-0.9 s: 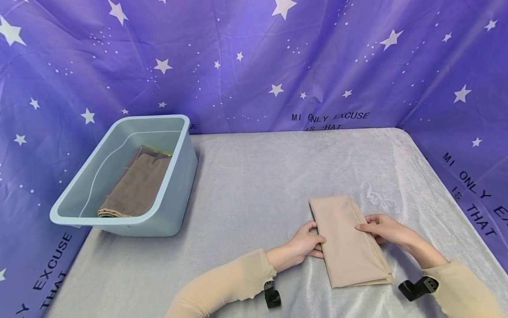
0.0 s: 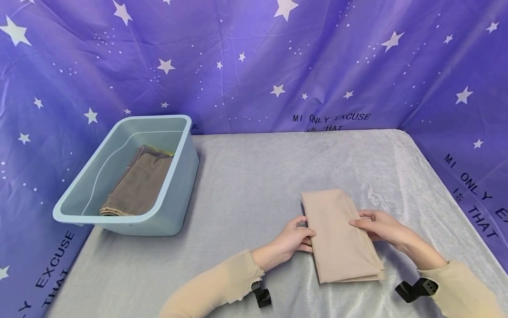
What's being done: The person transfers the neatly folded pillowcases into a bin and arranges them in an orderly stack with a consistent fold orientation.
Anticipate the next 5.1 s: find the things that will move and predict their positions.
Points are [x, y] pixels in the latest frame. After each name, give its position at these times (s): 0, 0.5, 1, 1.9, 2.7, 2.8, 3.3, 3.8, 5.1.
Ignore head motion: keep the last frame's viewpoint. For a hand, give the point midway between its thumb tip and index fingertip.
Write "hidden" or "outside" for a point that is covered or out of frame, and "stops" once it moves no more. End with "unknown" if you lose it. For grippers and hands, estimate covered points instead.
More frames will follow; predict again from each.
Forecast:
folded beige pillowcase: [341, 236] [330, 231] [316, 227] [291, 219] [271, 213] [268, 212] [257, 208] [246, 203] [210, 188]
left hand: [319, 228] [308, 222] [295, 218] [270, 212] [249, 207] [246, 206] [234, 202] [222, 197] [185, 180]
right hand: [354, 223] [347, 216] [337, 211] [312, 206] [293, 200] [290, 199] [278, 194] [267, 187] [234, 172]

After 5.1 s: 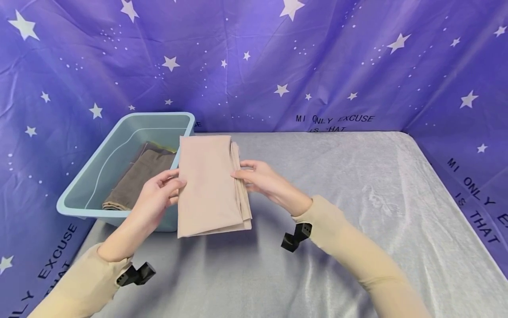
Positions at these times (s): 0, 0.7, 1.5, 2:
folded beige pillowcase: [212, 185] [189, 173] [162, 164] hidden
left hand: [187, 177] [166, 164] [143, 154] unknown
right hand: [236, 170] [214, 159] [190, 154] unknown

